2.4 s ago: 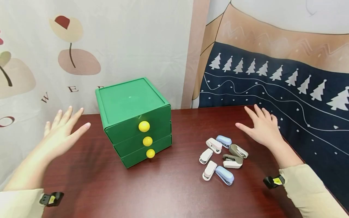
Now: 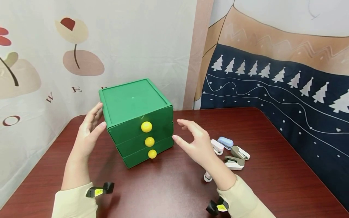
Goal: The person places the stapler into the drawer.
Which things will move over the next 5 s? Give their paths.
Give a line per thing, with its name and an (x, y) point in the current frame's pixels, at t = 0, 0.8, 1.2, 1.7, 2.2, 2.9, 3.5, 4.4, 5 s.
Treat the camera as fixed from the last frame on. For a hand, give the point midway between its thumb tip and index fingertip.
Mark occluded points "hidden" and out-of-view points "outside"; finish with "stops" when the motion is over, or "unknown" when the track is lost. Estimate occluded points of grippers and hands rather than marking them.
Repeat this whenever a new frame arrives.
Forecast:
green drawer with yellow knob: (142, 126) (142, 126) (142, 126) (143, 128) (146, 134) (154, 146) (155, 151) stops
right hand: (170, 129) (150, 129) (142, 130) (142, 130) (145, 138) (154, 151) (155, 157) (187, 153) (199, 154)

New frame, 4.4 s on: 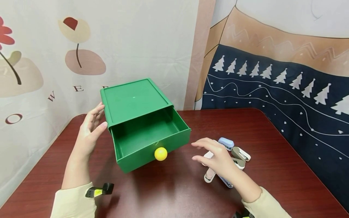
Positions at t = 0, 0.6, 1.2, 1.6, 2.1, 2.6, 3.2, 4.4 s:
white mini stapler: (208, 156) (208, 156) (208, 156) (208, 158) (209, 159) (211, 155) (211, 148) (201, 117)
right hand: (188, 153) (199, 154) (200, 156) (200, 158) (200, 158) (201, 154) (201, 146) (191, 115)

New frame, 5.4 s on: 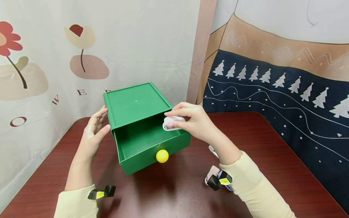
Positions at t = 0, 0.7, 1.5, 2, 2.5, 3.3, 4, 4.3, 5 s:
white mini stapler: (174, 123) (170, 128) (167, 139) stops
right hand: (163, 121) (159, 125) (175, 122) (191, 127) (204, 132) (217, 136) (221, 140) (222, 142) (222, 146)

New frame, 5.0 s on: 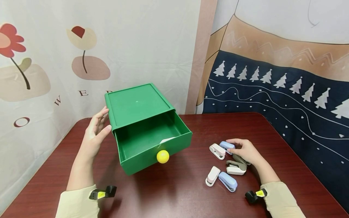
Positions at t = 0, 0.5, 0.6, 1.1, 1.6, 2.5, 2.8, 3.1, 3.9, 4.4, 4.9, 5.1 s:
light blue mini stapler: (227, 147) (228, 147) (228, 145) (227, 141) (223, 138) (211, 126) (204, 122) (195, 120) (173, 118) (170, 121) (172, 132) (172, 132)
right hand: (223, 146) (224, 145) (224, 144) (223, 140) (220, 136) (209, 125) (201, 121) (192, 120) (169, 117) (164, 119) (169, 118) (175, 118)

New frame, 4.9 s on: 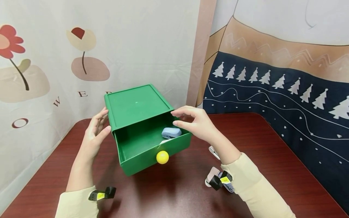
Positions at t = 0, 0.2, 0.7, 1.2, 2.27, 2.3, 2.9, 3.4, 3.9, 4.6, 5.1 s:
pale pink mini stapler: (214, 153) (214, 153) (214, 153) (214, 153) (214, 153) (214, 153) (217, 152) (218, 152) (218, 149) (215, 144) (211, 136)
right hand: (169, 119) (175, 119) (191, 126) (202, 134) (210, 145) (210, 145) (210, 148) (210, 149) (211, 146) (207, 140) (203, 133)

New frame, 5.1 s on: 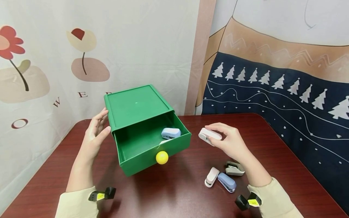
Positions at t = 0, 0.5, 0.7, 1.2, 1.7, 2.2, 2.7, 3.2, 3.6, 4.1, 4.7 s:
pale pink mini stapler: (210, 136) (205, 127) (202, 123) (184, 119) (166, 123) (156, 128) (162, 138) stops
right hand: (203, 134) (198, 124) (194, 120) (177, 117) (158, 120) (148, 126) (147, 129) (161, 125) (178, 129) (193, 140) (201, 154)

